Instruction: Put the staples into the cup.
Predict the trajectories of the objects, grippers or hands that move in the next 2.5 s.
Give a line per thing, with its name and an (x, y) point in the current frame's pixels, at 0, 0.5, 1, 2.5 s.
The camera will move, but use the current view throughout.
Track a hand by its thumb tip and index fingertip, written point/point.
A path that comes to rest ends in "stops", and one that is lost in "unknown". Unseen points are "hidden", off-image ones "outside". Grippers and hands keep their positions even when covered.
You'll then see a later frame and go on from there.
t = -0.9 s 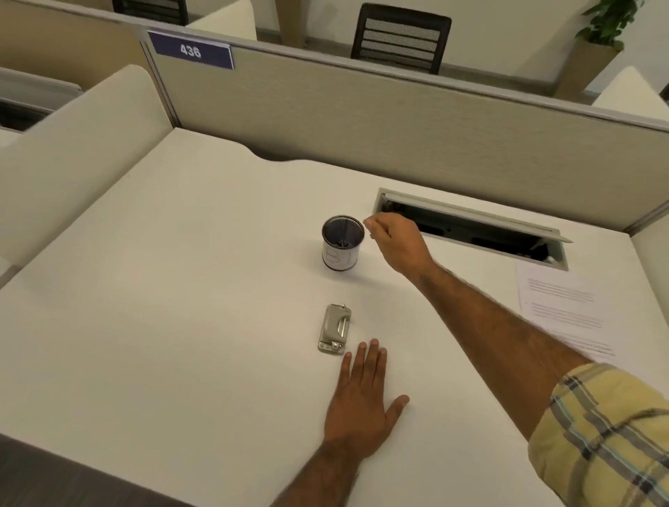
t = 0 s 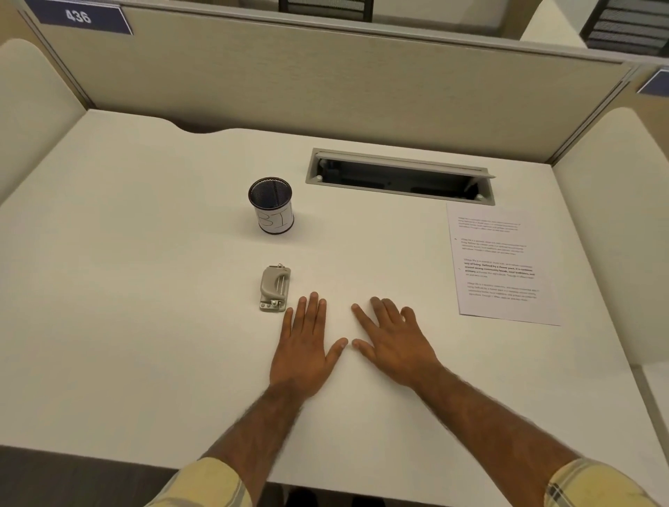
right hand: (359, 338)/(362, 306) (379, 306)/(368, 292) (365, 277)/(355, 272) (257, 161)/(274, 164)

